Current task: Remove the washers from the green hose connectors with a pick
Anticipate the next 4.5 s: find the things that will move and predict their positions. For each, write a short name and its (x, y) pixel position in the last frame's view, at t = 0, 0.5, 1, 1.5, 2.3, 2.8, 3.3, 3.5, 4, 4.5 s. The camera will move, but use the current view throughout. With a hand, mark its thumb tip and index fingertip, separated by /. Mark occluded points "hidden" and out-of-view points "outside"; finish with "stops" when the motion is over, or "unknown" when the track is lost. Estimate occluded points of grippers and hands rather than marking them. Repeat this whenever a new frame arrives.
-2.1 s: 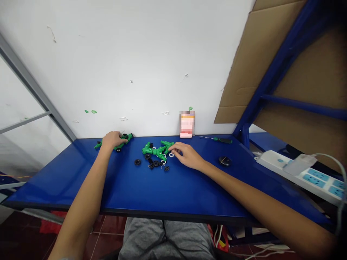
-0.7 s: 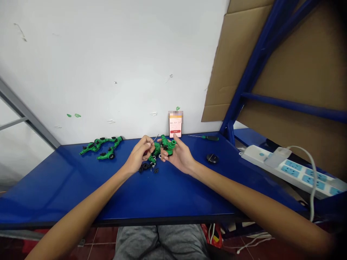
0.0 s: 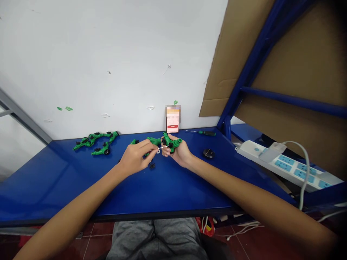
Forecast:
thin metal pick: (158, 149) (159, 150) (157, 150) (153, 149) (155, 147) (156, 149) (153, 147) (152, 144) stops
left hand: (156, 150)/(158, 153) (153, 155)/(153, 159) (162, 150)/(154, 157) (152, 150)/(150, 148) (153, 145)/(152, 151) (157, 147)/(153, 156) (153, 147)/(150, 149) (151, 146)/(149, 144) (151, 144)/(152, 146) (149, 142)/(147, 144)
right hand: (166, 131)/(165, 142) (163, 136)/(166, 146) (168, 131)/(166, 140) (171, 131)/(168, 137) (173, 130)/(169, 139) (175, 130)/(170, 137) (176, 129)/(170, 135) (175, 126)/(171, 137) (174, 127)/(170, 140) (173, 128)/(171, 140)

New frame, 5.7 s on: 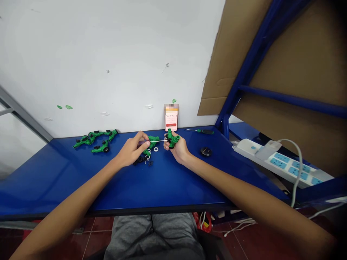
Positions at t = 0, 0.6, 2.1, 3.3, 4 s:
green Y-shaped hose connector: (172, 139) (171, 140) (170, 141) (167, 142) (165, 143)
thin metal pick: (151, 142) (150, 142) (153, 145) (154, 149) (154, 151)
left hand: (149, 141)/(146, 143) (150, 144)/(147, 141) (152, 144)/(149, 147) (155, 151)/(155, 152) (155, 151)/(154, 155)
right hand: (172, 126)/(169, 138) (170, 127)/(167, 138) (168, 127)/(167, 139) (165, 132)/(163, 140) (163, 133)/(163, 141)

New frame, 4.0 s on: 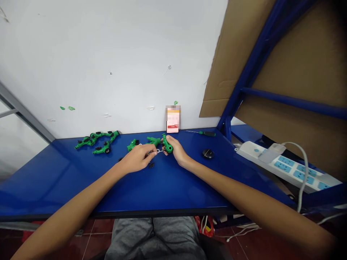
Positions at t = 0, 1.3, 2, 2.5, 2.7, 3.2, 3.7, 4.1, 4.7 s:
thin metal pick: (156, 152) (155, 154) (154, 152) (150, 151) (154, 148) (152, 144) (152, 145) (155, 146) (156, 147)
left hand: (156, 153)/(155, 156) (156, 153)/(156, 154) (158, 154)/(158, 150) (156, 150)/(154, 154) (151, 146)/(155, 153) (150, 146)/(153, 151) (153, 146)/(157, 144) (154, 148)/(159, 147) (154, 148)/(159, 147)

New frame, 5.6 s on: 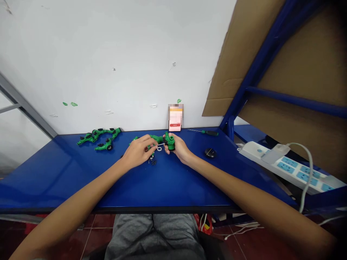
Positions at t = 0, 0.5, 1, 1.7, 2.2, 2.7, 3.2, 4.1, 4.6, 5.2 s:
green Y-shaped hose connector: (170, 142) (169, 142) (168, 143) (168, 143) (168, 143) (168, 143) (168, 143) (164, 144) stops
left hand: (157, 146)/(157, 147) (158, 148)/(157, 151) (158, 149)/(157, 153) (158, 149)/(155, 153) (158, 148)/(155, 153) (159, 148)/(156, 153) (158, 149)/(156, 150) (159, 151)/(157, 152) (158, 152)/(158, 151) (156, 153)/(155, 154)

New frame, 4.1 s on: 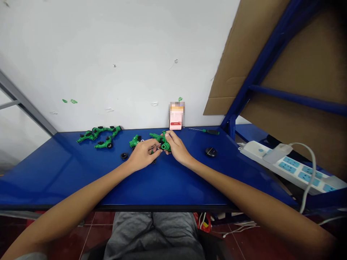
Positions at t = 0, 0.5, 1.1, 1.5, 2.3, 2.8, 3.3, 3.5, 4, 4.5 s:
thin metal pick: (155, 149) (154, 149) (153, 149) (153, 146) (152, 143) (154, 147) stops
left hand: (160, 150)/(158, 151) (159, 150)/(158, 150) (156, 152)/(155, 152) (158, 149)/(157, 147) (159, 144)/(158, 143) (159, 146)/(158, 148) (163, 149)/(161, 145) (162, 149)/(160, 145) (160, 147)/(159, 147) (159, 148)/(158, 149)

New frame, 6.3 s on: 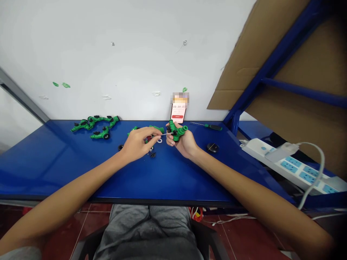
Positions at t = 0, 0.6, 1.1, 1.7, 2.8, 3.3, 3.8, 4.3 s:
green Y-shaped hose connector: (177, 131) (175, 133) (173, 133) (173, 133) (173, 135) stops
left hand: (160, 137)/(162, 136) (160, 139)/(159, 140) (160, 141)/(159, 140) (160, 140)/(159, 145) (162, 143)/(160, 143) (161, 142)/(160, 141) (162, 143)/(161, 142) (161, 142)/(158, 145)
right hand: (174, 119)/(167, 125) (173, 122)/(170, 127) (172, 122)/(169, 128) (171, 122)/(168, 129) (170, 123)/(167, 130) stops

